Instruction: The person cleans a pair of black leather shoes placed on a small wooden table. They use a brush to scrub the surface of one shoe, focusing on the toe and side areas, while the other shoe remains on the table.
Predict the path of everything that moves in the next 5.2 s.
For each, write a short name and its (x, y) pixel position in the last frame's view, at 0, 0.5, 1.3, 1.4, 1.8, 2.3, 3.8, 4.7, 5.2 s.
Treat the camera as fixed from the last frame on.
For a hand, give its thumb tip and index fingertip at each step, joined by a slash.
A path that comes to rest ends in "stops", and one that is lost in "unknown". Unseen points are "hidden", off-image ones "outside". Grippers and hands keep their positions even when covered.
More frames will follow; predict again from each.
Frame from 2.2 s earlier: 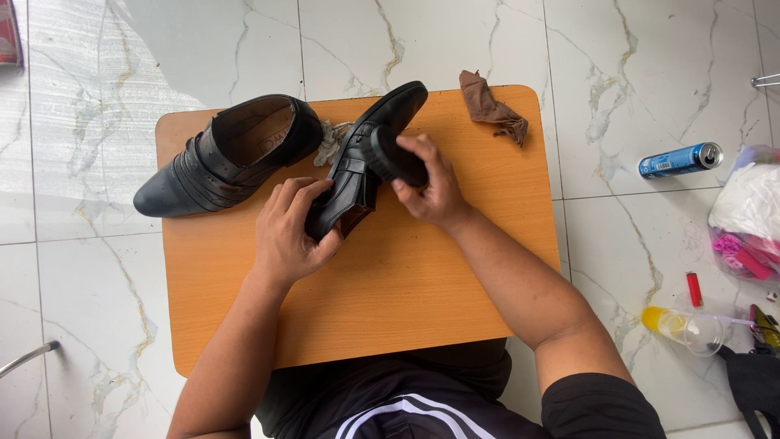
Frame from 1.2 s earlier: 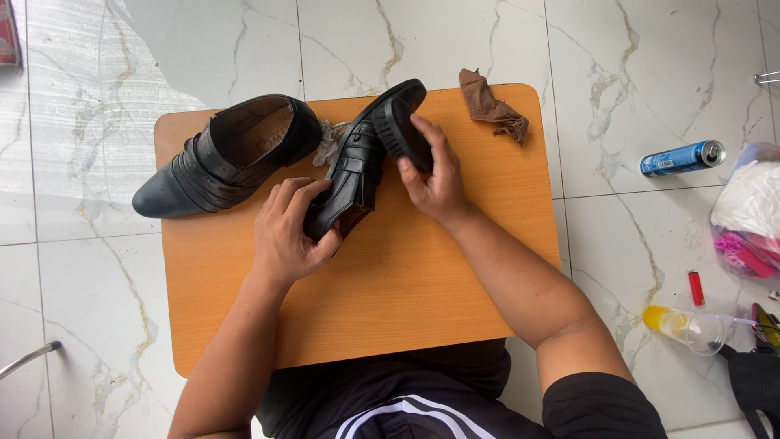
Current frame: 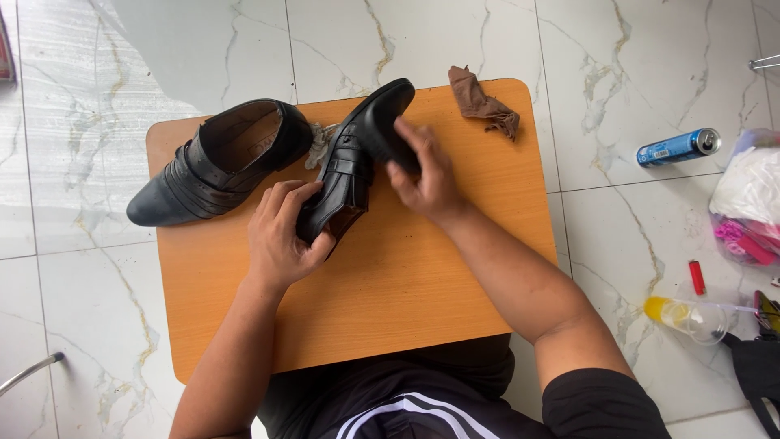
black shoe brush: (389, 138) (374, 165) (371, 166) (387, 133) (387, 137) (387, 130) (386, 132) (388, 132) (374, 151)
right hand: (388, 166)/(392, 125) (381, 186)/(381, 142) (375, 187)/(377, 147) (385, 161)/(390, 122) (388, 160)/(391, 122) (387, 155)/(396, 115) (386, 156)/(396, 118) (387, 155)/(397, 118) (382, 178)/(383, 135)

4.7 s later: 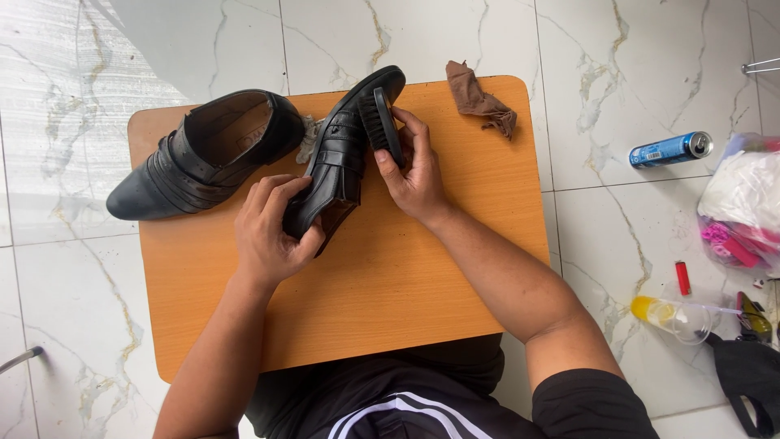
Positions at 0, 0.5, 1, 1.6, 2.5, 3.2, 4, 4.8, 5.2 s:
black shoe brush: (381, 127) (367, 146) (385, 132) (385, 136) (368, 167) (377, 142) (375, 141) (370, 156) (371, 159)
right hand: (380, 151)/(392, 112) (374, 174)/(377, 130) (384, 162)/(388, 120) (374, 165)/(388, 115) (363, 193)/(365, 133) (373, 166)/(380, 115) (371, 170)/(376, 116) (371, 179)/(370, 125) (371, 185)/(370, 130)

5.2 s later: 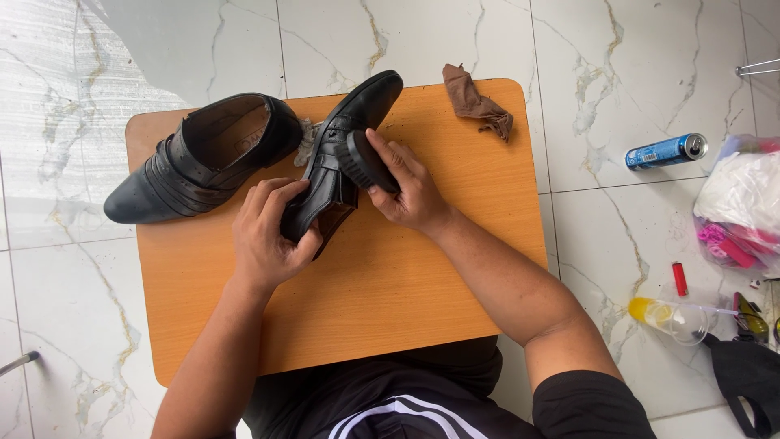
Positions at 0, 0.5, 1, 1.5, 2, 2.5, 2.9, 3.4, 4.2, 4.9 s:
black shoe brush: (368, 161) (353, 196) (363, 162) (373, 146) (367, 170) (357, 182) (378, 144) (352, 186) (363, 166) (374, 146)
right hand: (368, 187)/(367, 132) (359, 217)/(350, 159) (365, 189)/(360, 135) (367, 179)/(368, 125) (367, 193)/(364, 145) (366, 202)/(360, 149) (374, 171)/(379, 121) (360, 200)/(357, 149) (366, 190)/(364, 135) (374, 173)/(375, 125)

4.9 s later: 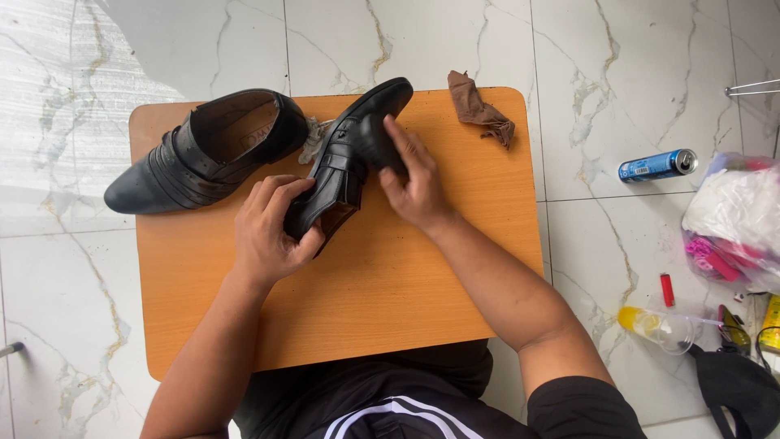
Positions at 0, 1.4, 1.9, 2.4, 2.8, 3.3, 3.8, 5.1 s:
black shoe brush: (379, 145) (366, 167) (371, 169) (388, 132) (383, 137) (391, 130) (391, 137) (387, 138)
right hand: (378, 172)/(381, 125) (370, 189)/(370, 137) (373, 188)/(371, 136) (380, 159)/(388, 111) (378, 164)/(383, 117) (384, 157)/(390, 107) (384, 168)/(388, 116) (383, 167)/(382, 116)

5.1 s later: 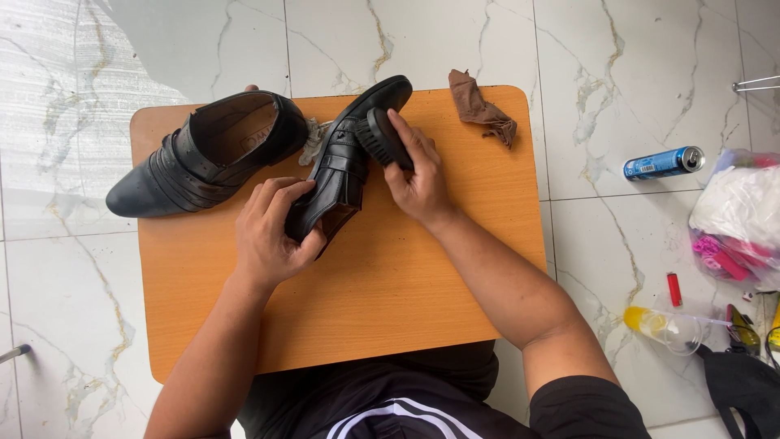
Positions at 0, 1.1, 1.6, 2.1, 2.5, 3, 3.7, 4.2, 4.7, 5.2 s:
black shoe brush: (386, 139) (376, 151) (368, 163) (371, 160) (375, 153) (386, 138) (361, 181) (364, 180) (360, 180) (365, 168)
right hand: (382, 168)/(381, 117) (374, 179)/(374, 128) (369, 183)/(372, 133) (372, 184)/(373, 134) (376, 178)/(374, 129) (379, 168)/(381, 118) (372, 209)/(361, 156) (368, 202)/(362, 154) (367, 206)/(362, 153) (372, 194)/(367, 140)

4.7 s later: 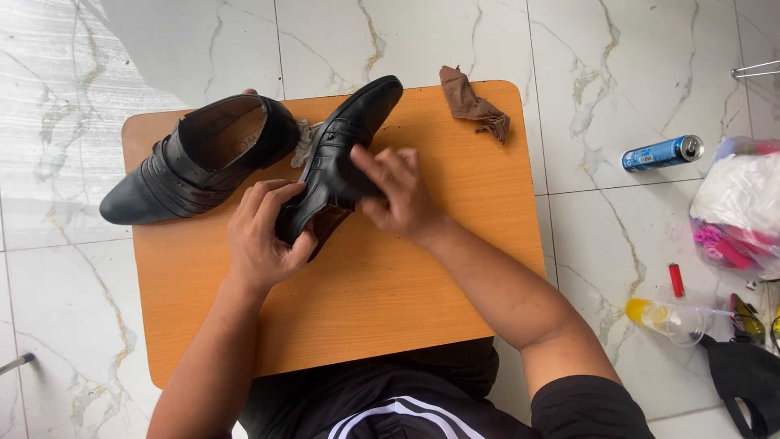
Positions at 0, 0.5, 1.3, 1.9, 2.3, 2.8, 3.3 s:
black leather shoe: (333, 155) (329, 156) (329, 159) (330, 174) stops
black shoe brush: (351, 178) (356, 166) (359, 174) (383, 126) (378, 130) (370, 143) (360, 147)
left hand: (309, 221)/(303, 185) (310, 220)/(303, 183) (309, 224)/(307, 189) (278, 218)/(292, 189) (280, 208)/(300, 190) stops
right hand: (359, 204)/(352, 151) (364, 192)/(357, 137) (363, 194)/(364, 142) (379, 155)/(385, 109) (374, 156)/(377, 110) (368, 167)/(369, 122) (363, 176)/(363, 128)

